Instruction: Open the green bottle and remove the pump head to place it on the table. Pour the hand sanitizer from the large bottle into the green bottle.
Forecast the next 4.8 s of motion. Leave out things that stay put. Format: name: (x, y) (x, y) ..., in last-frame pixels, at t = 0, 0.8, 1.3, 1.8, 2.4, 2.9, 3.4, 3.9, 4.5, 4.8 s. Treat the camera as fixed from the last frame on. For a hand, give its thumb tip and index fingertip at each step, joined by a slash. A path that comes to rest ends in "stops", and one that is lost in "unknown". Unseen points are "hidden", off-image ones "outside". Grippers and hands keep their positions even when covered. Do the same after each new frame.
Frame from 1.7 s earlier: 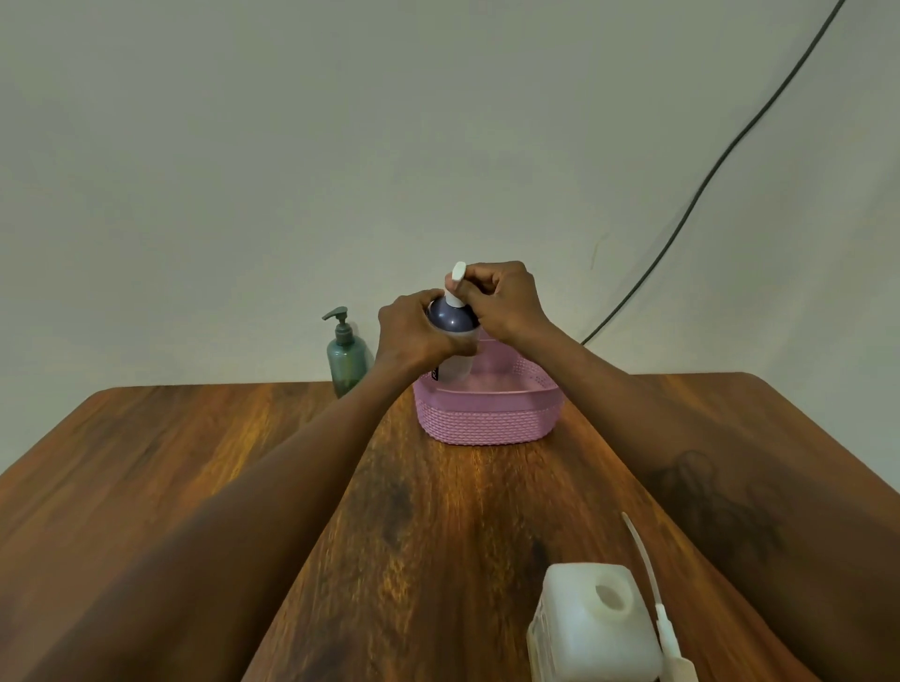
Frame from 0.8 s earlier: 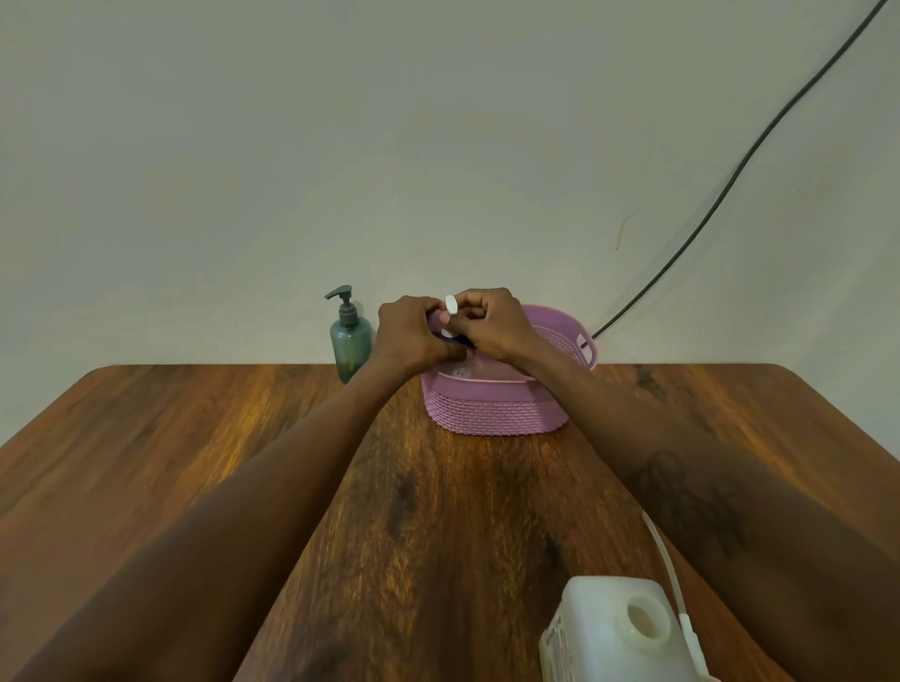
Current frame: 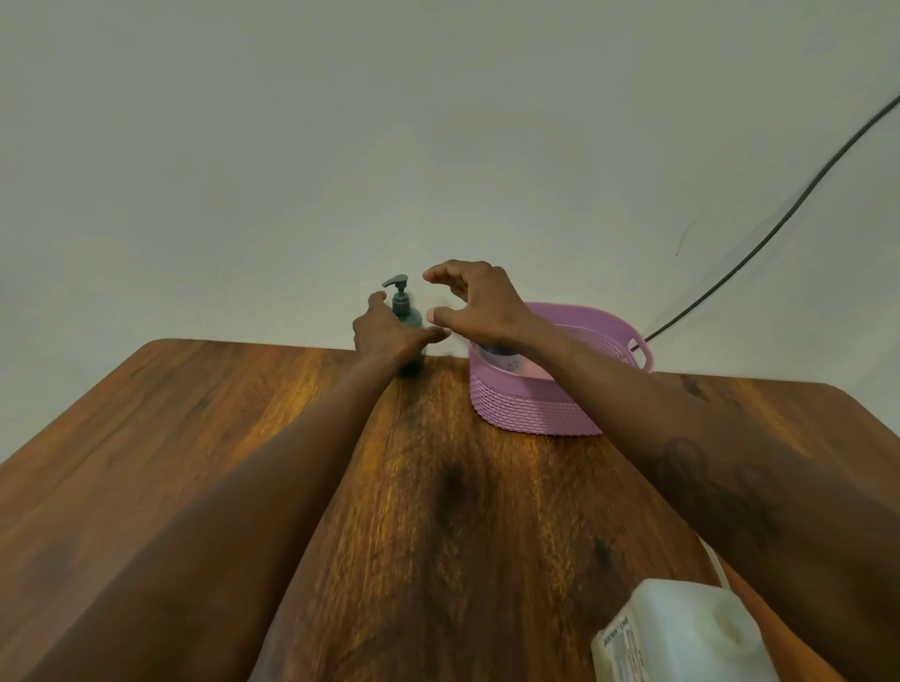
green bottle: (408, 339) (436, 353) (495, 632) outside outside outside outside outside outside outside
green pump head with yellow tube: (401, 295) (448, 284) (525, 434) (530, 626) outside outside outside outside outside outside
left hand: (447, 324)/(389, 298) (473, 358)/(430, 299) (559, 616)/(520, 501) outside outside/(462, 668) outside/(397, 638) outside/(333, 576) outside/(367, 589) outside/(423, 608) outside/(470, 585)
right hand: (434, 318)/(431, 274) (424, 315)/(447, 292) (472, 472)/(505, 475) outside/(516, 628) outside/(498, 666) outside/(431, 654) outside/(515, 654) outside outside outside/(581, 626)

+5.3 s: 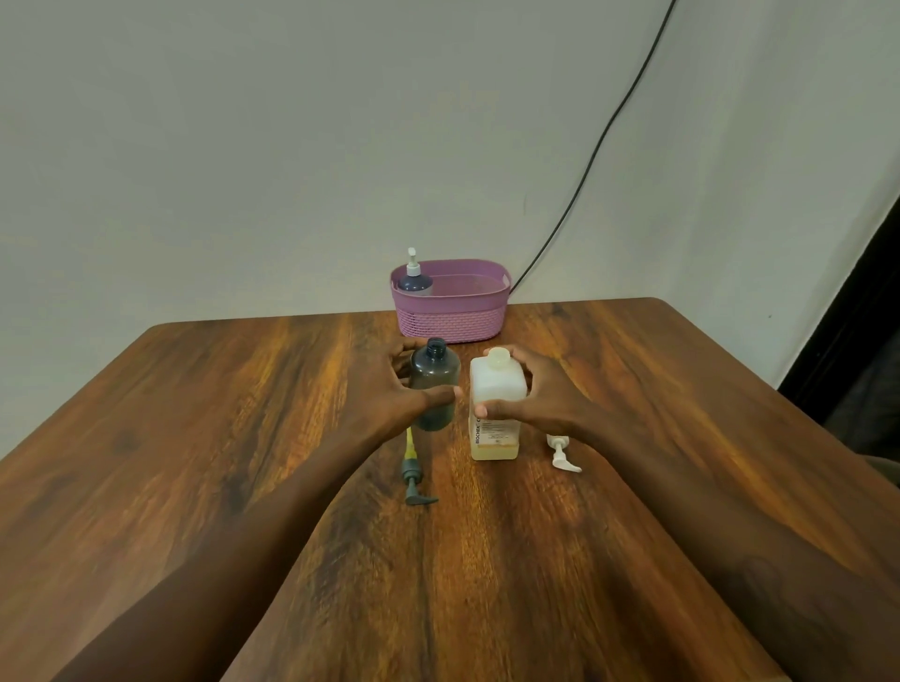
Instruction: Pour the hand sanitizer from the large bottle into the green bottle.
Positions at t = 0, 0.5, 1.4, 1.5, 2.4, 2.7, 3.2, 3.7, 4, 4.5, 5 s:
large white sanitizer bottle: (496, 405) (498, 377) (490, 330) (489, 329) (509, 315) stops
right hand: (477, 409)/(488, 354) (469, 386)/(492, 331) (487, 355)/(492, 297) (489, 353)/(492, 295) (499, 352)/(486, 293) stops

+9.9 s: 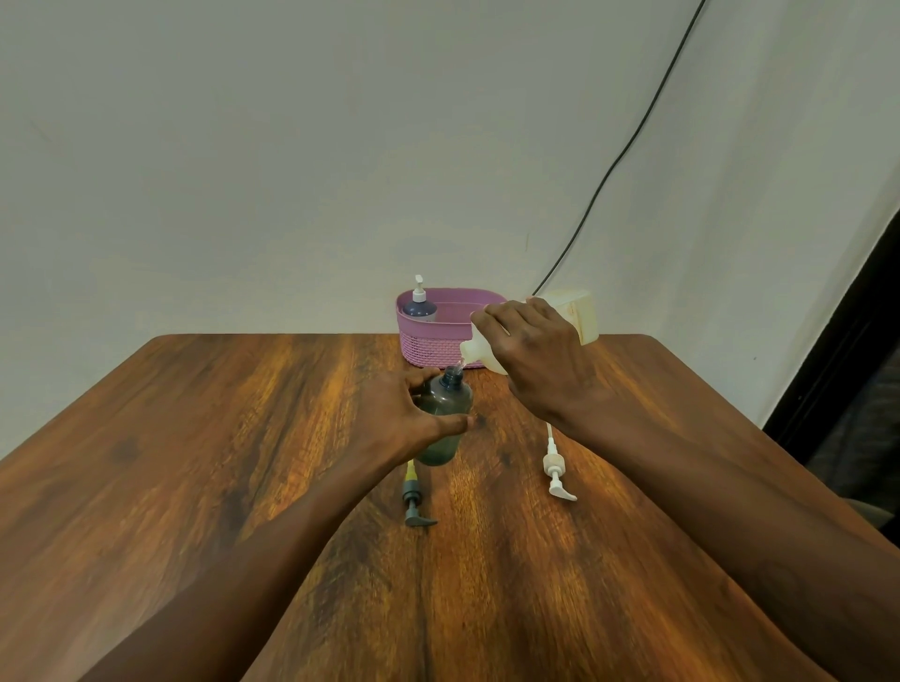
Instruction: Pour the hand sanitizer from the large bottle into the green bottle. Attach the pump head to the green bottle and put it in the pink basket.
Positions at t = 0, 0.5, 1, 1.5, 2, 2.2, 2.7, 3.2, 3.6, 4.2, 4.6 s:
green bottle: (443, 416) (442, 418) (442, 419) (442, 420) (444, 420) (444, 420) (446, 420) (451, 420) (451, 420) (436, 421) (423, 420)
large white sanitizer bottle: (530, 332) (529, 330) (528, 330) (528, 330) (528, 330) (528, 331) (529, 331) (531, 328) (531, 330) (499, 378) (483, 422)
left hand: (471, 419)/(448, 365) (469, 419)/(445, 366) (471, 422)/(447, 368) (470, 425)/(447, 370) (472, 422)/(449, 370) (473, 424)/(449, 371) (473, 423)/(450, 371) (476, 423)/(453, 369) (477, 422)/(455, 370) (461, 425)/(444, 374) (445, 426)/(423, 377)
right hand: (506, 370)/(491, 320) (506, 370)/(491, 319) (505, 371)/(490, 319) (506, 368)/(490, 319) (503, 363)/(488, 316) (503, 364)/(489, 318) (505, 360)/(489, 317) (508, 362)/(491, 316) (507, 361)/(487, 318) (464, 394)/(484, 340) (464, 430)/(477, 373)

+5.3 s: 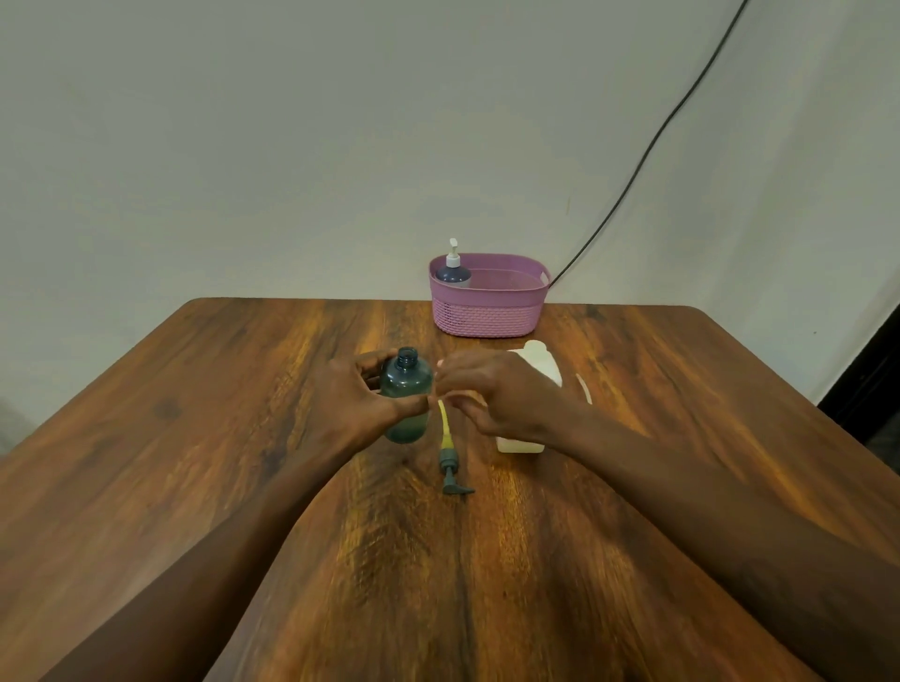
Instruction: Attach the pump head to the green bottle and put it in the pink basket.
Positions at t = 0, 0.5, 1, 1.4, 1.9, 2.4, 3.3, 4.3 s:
green bottle: (406, 395) (364, 405) (367, 400) (374, 396) (406, 382) (439, 350) (463, 319) (488, 309)
green pump head with yellow tube: (449, 460) (435, 465) (434, 302) (422, 302) (421, 319) (445, 275) (472, 247) (498, 235)
left hand: (435, 402)/(409, 349) (385, 408)/(356, 360) (390, 403)/(362, 358) (399, 403)/(372, 352) (430, 382)/(412, 332) (470, 345)/(445, 303) (494, 309)/(460, 265) (512, 296)/(484, 256)
right hand: (453, 402)/(437, 393) (439, 452)/(411, 447) (421, 320)/(430, 284) (412, 323)/(417, 287) (400, 341)/(419, 321) (427, 298)/(441, 277) (464, 261)/(463, 243) (491, 256)/(487, 236)

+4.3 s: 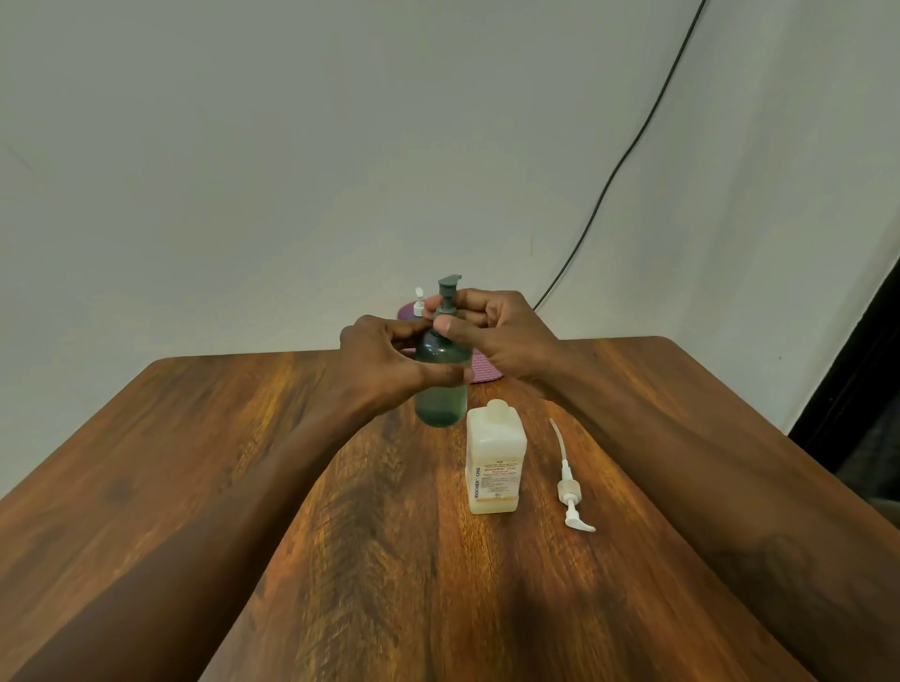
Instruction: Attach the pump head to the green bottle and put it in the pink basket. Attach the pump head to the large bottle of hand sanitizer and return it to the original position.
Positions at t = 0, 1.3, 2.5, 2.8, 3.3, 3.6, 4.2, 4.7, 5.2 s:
green bottle: (443, 375) (480, 280) (486, 328) stops
green pump head with yellow tube: (447, 302) (483, 242) (490, 300) stops
large white sanitizer bottle: (495, 457) (495, 457) (495, 457) (495, 457) (495, 457) (495, 455) (490, 454) (476, 438) (464, 440)
white pump head with long tube: (568, 489) (568, 489) (568, 489) (568, 489) (568, 489) (568, 489) (555, 493) (544, 363) (569, 299)
left hand: (464, 364)/(436, 322) (500, 271)/(477, 256) (495, 322)/(471, 302) (494, 336)/(464, 308) (503, 392)/(481, 369) (517, 461)/(488, 400) (502, 467)/(477, 408) (492, 449)/(463, 391) (480, 447)/(453, 390)
right hand: (441, 324)/(438, 302) (470, 235)/(486, 228) (482, 300)/(499, 285) (494, 321)/(510, 299) (528, 391)/(522, 377) (559, 453)/(539, 452) (560, 486)/(536, 481) (537, 380)/(539, 343) (562, 315)/(567, 285)

